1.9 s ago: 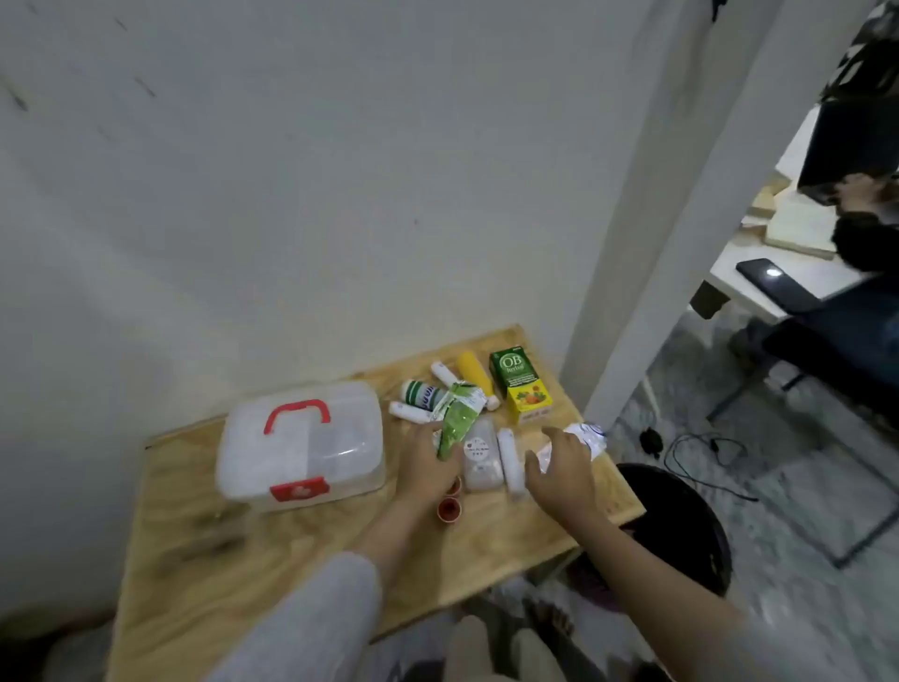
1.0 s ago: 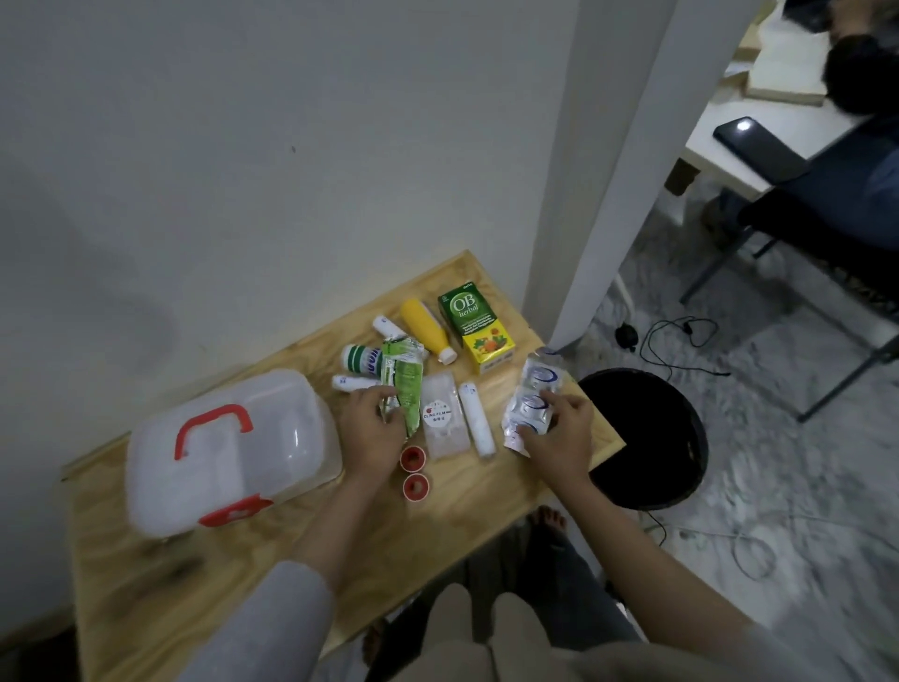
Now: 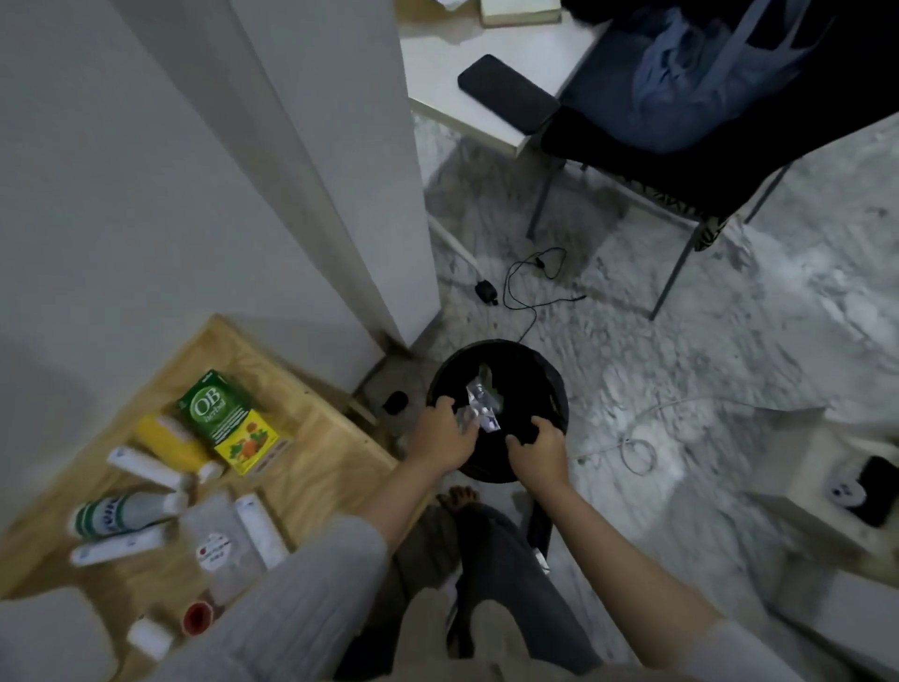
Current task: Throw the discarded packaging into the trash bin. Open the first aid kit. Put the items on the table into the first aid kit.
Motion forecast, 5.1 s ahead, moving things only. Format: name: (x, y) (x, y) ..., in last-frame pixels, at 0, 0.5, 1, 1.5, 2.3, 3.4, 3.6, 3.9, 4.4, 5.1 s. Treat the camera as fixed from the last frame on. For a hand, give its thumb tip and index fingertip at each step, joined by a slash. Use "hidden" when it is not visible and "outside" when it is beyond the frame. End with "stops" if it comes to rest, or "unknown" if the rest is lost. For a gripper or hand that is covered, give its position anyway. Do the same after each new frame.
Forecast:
white first aid kit with red handle: (53, 640) (53, 640) (53, 640) (19, 644) outside outside outside outside stops
green and yellow medicine box: (232, 423) (232, 423) (232, 423) (232, 423) (232, 423) (232, 423) (232, 423) (232, 423) (218, 445) outside
left hand: (474, 415)/(450, 396) (366, 476)/(359, 440) outside outside outside outside outside outside outside outside
right hand: (510, 435)/(534, 420) (422, 445)/(430, 416) outside outside outside outside outside (11, 674)/outside (255, 483)/(250, 460) outside

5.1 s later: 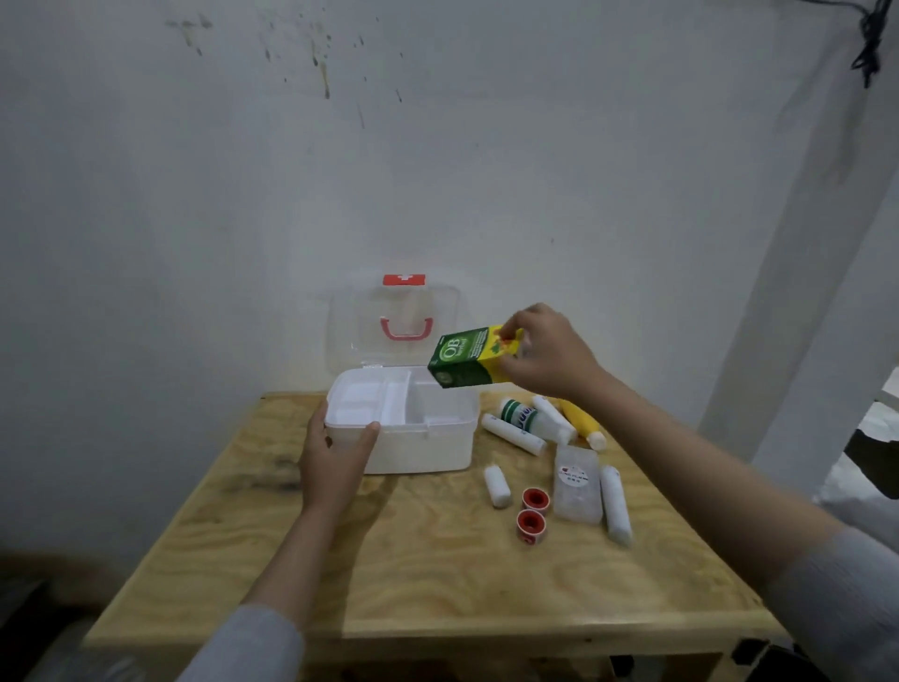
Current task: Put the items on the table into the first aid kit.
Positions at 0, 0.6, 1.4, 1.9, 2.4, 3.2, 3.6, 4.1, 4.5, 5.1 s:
green and yellow medicine box: (473, 357) (423, 408) stops
clear plastic bottle: (576, 484) (576, 484) (576, 484) (575, 480) (580, 471) (431, 388) (421, 399) stops
long white bandage roll: (615, 503) (615, 503) (615, 503) (615, 503) (615, 503) (615, 503) (615, 503) (615, 503) (616, 492) (520, 440)
right hand: (501, 357)/(503, 337) (440, 412)/(441, 406) (580, 450)/(579, 432) (561, 517)/(581, 498) (579, 497)/(596, 487) (448, 400)/(455, 386) (421, 415)/(420, 398) (488, 397)/(476, 381) (596, 481)/(602, 471) (536, 456)/(540, 439)

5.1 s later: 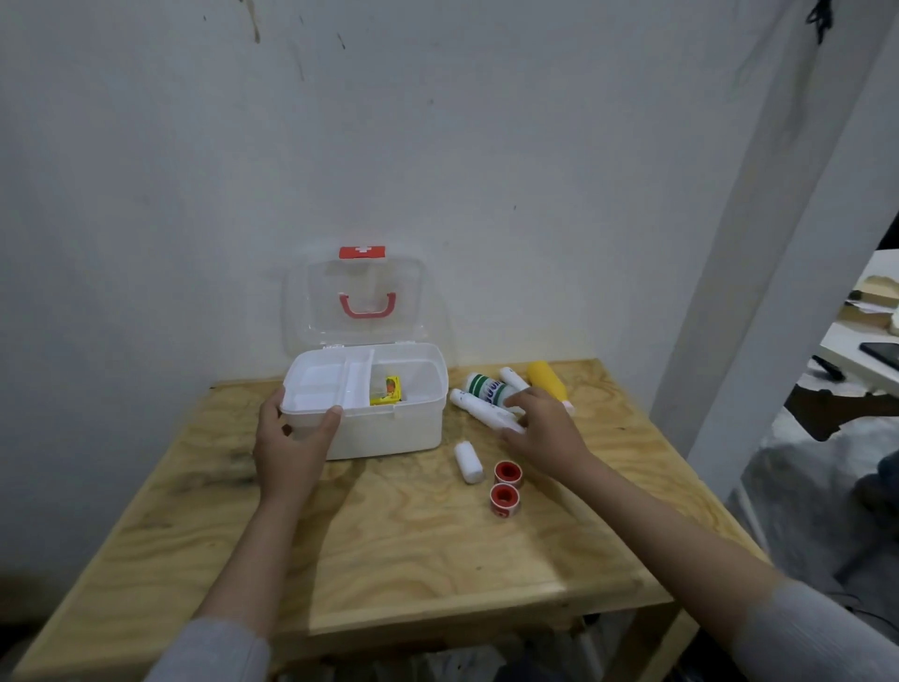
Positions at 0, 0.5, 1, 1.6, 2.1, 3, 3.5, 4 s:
long white bandage roll: (489, 413) (473, 423) (469, 438) (467, 428) (468, 428) (411, 384) (409, 375) (409, 375)
long white bandage roll: (478, 402) (472, 403) (484, 429) (478, 417) (480, 416) (422, 383) stops
right hand: (505, 428)/(509, 411) (477, 440)/(485, 416) (494, 432)/(489, 415) (467, 447)/(472, 433) (479, 450)/(478, 435) (426, 376)/(419, 375) (432, 351)/(423, 342) (366, 537)/(361, 528)

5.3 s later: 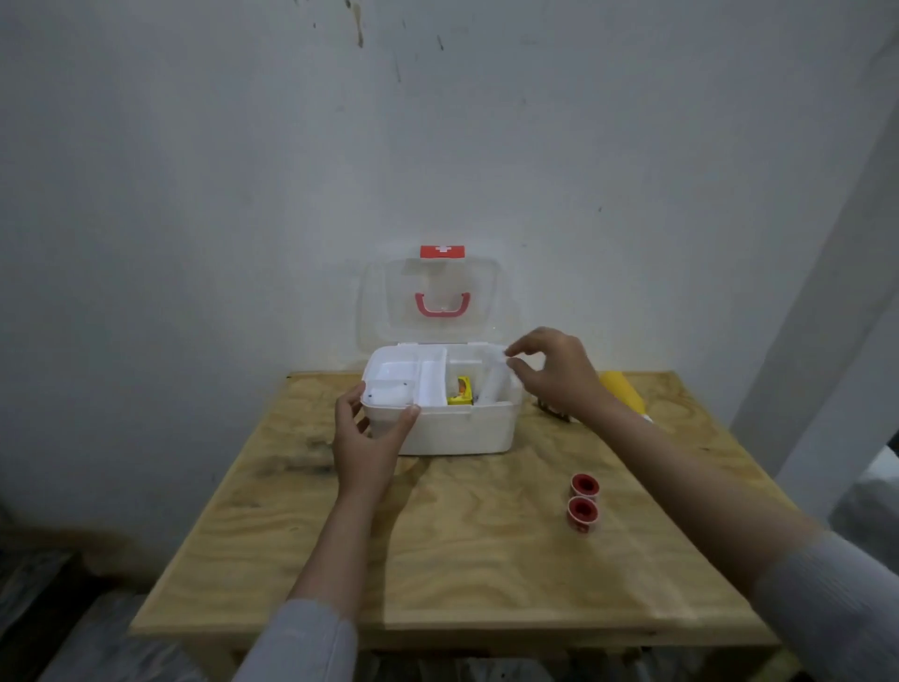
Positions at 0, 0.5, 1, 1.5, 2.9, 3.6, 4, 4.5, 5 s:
white bottle with green label: (552, 409) (567, 401) (519, 351) (469, 388) stops
yellow bottle with white cap: (624, 392) (624, 392) (624, 392) (624, 392) (565, 354) (495, 394) stops
red tape roll: (582, 513) (582, 513) (582, 513) (582, 513) (582, 513) (582, 513) (582, 513) (578, 508) (420, 344)
red tape roll: (584, 487) (584, 487) (584, 487) (584, 487) (584, 487) (584, 487) (584, 487) (583, 484) (444, 333)
right hand: (513, 361)/(509, 355) (595, 422)/(593, 404) (543, 336)/(546, 319) (458, 383)/(468, 368) (604, 353)/(608, 342) (497, 387)/(497, 377) (593, 494)/(588, 488) (586, 524)/(581, 510) (419, 351)/(424, 337)

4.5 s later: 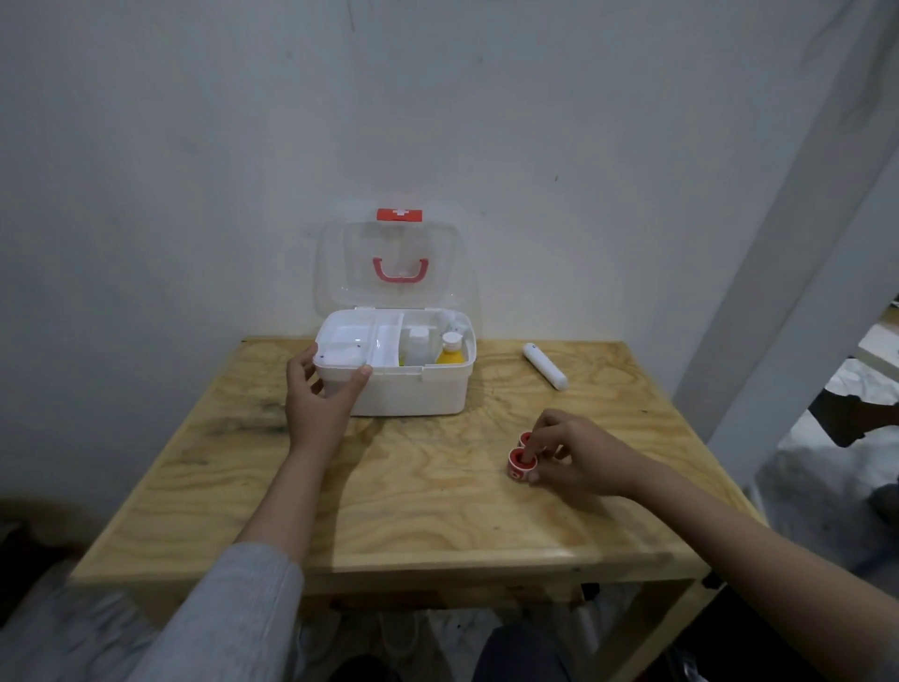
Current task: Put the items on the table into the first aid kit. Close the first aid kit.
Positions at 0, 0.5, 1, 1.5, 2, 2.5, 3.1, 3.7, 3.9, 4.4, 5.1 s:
long white bandage roll: (545, 364) (545, 364) (545, 364) (545, 364) (539, 362) (427, 280) (402, 310) (380, 338) (380, 338) hidden hidden
red tape roll: (521, 463) (373, 305) (333, 334) (336, 333) (336, 333) (336, 333) (336, 333) (336, 333) (336, 333) hidden hidden
red tape roll: (528, 442) (398, 296) (375, 310) (356, 322) (356, 322) (356, 322) (356, 322) (356, 322) (356, 322) hidden hidden
left hand: (367, 367)/(320, 346) (364, 368)/(319, 345) (366, 369)/(320, 344) (368, 369)/(320, 345) (365, 368)/(319, 346) (364, 369)/(319, 345) (366, 369)/(319, 344) (368, 371)/(321, 346) (368, 371)/(321, 345) (372, 397)/(293, 327) (380, 378)/(334, 330)
right hand: (528, 477)/(524, 465) (372, 312)/(378, 299) (336, 335)/(338, 328) (503, 321)/(500, 317) (546, 373)/(548, 365) (431, 293)/(442, 287) (362, 329)/(383, 332) (405, 226)/(414, 214) (404, 237)/(413, 224) (407, 377)/(417, 355) (414, 377)/(412, 347)

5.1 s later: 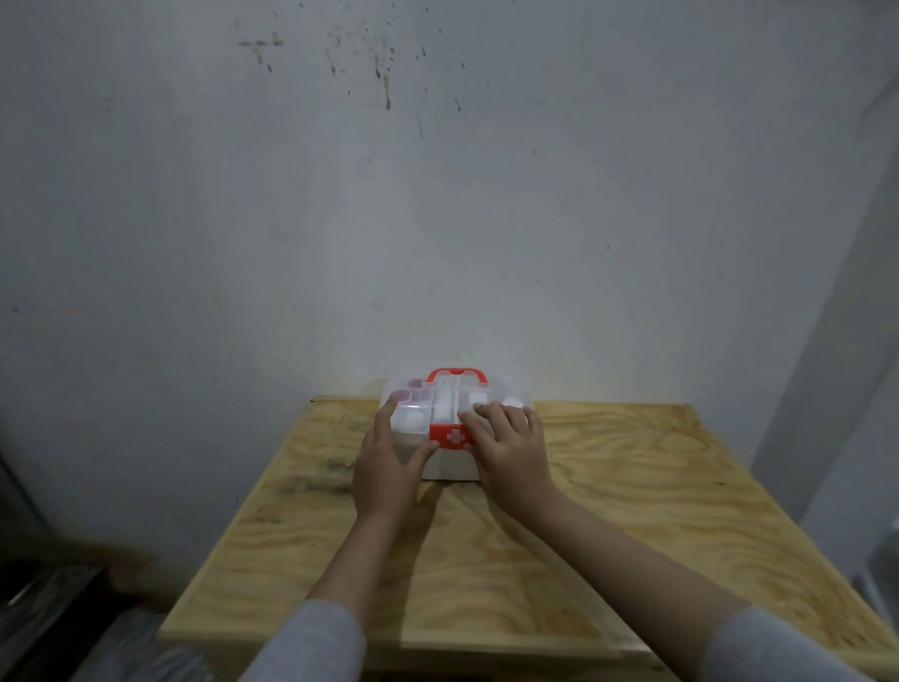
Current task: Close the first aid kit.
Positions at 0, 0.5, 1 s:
white first aid kit with red handle: (455, 422) (465, 394) (465, 389)
left hand: (440, 442)/(398, 395) (453, 411)/(421, 371) (458, 408)/(411, 357)
right hand: (472, 442)/(471, 412) (491, 428)/(480, 394) (474, 402)/(476, 374)

